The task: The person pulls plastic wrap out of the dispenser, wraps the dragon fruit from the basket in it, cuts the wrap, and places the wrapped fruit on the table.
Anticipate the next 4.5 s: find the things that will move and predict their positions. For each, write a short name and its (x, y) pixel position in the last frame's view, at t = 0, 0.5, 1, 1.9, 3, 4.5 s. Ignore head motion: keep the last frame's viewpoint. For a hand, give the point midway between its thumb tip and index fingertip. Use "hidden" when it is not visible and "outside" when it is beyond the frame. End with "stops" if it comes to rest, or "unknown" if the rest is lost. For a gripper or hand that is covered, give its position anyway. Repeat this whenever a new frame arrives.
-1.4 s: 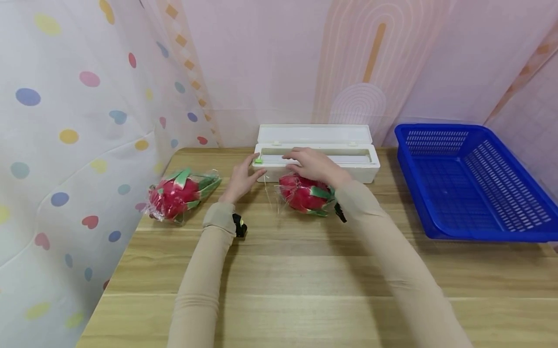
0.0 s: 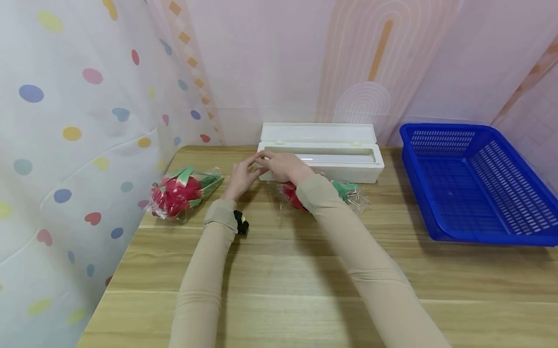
right hand: (253, 164) (256, 165) (263, 165) (305, 163) (333, 164) (353, 169)

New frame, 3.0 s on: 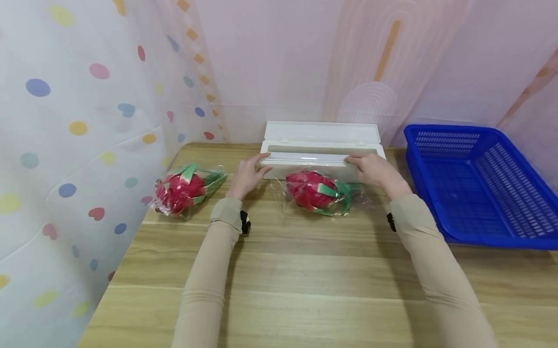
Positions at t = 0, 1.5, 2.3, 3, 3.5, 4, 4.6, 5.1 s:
dragon fruit in clear plastic wrap: (316, 191) (316, 191) (318, 192) (319, 192) (320, 193) (318, 197) (318, 204) (318, 204)
left hand: (260, 160) (259, 168) (268, 187) (280, 189) (276, 186) (272, 188) (272, 196) (274, 202)
right hand: (336, 163) (357, 169) (351, 196) (340, 210) (341, 204) (348, 199) (350, 204) (344, 201)

